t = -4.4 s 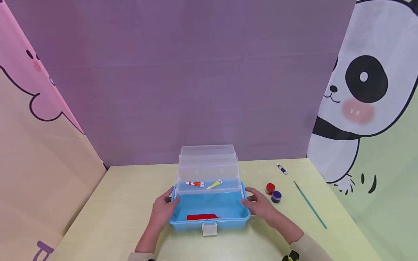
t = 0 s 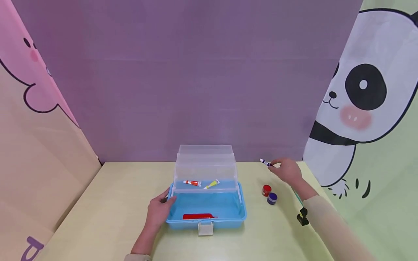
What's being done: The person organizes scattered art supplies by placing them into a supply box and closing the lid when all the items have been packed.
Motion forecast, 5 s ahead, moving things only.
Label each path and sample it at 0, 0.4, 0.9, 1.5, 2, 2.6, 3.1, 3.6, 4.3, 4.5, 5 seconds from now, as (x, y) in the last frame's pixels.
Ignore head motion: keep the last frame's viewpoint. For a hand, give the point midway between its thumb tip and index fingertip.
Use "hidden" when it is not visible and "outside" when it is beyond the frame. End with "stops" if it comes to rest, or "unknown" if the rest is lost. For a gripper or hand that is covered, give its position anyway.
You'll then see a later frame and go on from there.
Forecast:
purple paint tube: (266, 163) (252, 162) (241, 165) (228, 169) (224, 170) (223, 172) (223, 173) (219, 180) stops
right hand: (262, 166) (249, 165) (237, 166) (226, 170) (222, 172) (221, 173) (220, 173) (222, 171) (236, 171) (240, 172) (255, 178)

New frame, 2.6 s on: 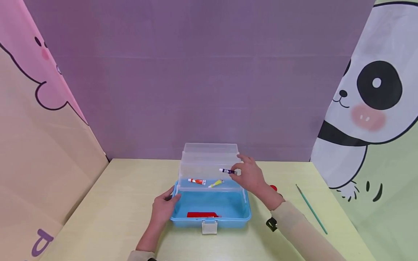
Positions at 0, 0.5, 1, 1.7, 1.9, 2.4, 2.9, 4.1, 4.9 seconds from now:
purple paint tube: (228, 171) (228, 172) (224, 179) stops
purple paint jar: (277, 199) (277, 199) (277, 199) (277, 199) (277, 199) (277, 199) (277, 199) (278, 198) (274, 183)
right hand: (225, 172) (225, 172) (227, 170) (241, 170) (245, 172) (261, 178) (269, 188) (271, 197) (266, 181)

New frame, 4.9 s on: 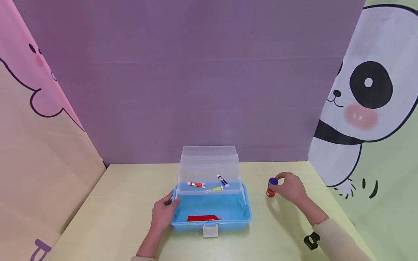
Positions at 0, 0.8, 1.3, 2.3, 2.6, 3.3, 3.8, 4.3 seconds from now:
purple paint jar: (273, 183) (251, 165) (239, 157) (233, 156) (233, 161) stops
right hand: (265, 182) (244, 164) (233, 158) (227, 156) (228, 156) (237, 161) (247, 169) (254, 179)

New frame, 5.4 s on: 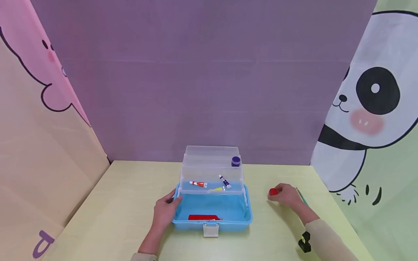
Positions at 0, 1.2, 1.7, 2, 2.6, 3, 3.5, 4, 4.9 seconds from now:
red paint jar: (273, 193) (270, 178) (264, 166) (259, 161) (239, 153) (232, 152) (228, 152) (227, 154) (226, 161)
right hand: (265, 193) (262, 178) (255, 167) (251, 162) (232, 154) (225, 153) (221, 153) (220, 154) (230, 151)

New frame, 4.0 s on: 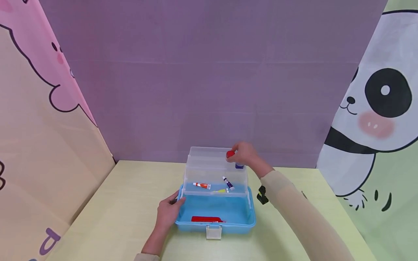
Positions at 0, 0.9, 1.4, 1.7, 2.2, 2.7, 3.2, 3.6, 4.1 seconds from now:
right hand: (224, 156) (234, 153) (255, 161) (271, 170) (294, 188) (306, 205) (320, 229) (320, 234) (320, 230)

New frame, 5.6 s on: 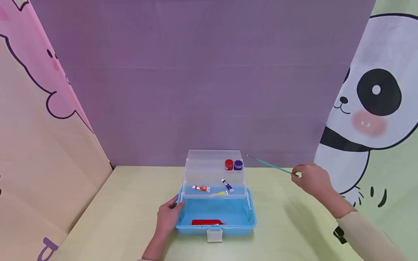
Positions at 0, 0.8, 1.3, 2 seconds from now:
teal paintbrush: (273, 166) (244, 152) (226, 149) (218, 150)
right hand: (285, 175) (256, 157) (241, 153) (232, 153)

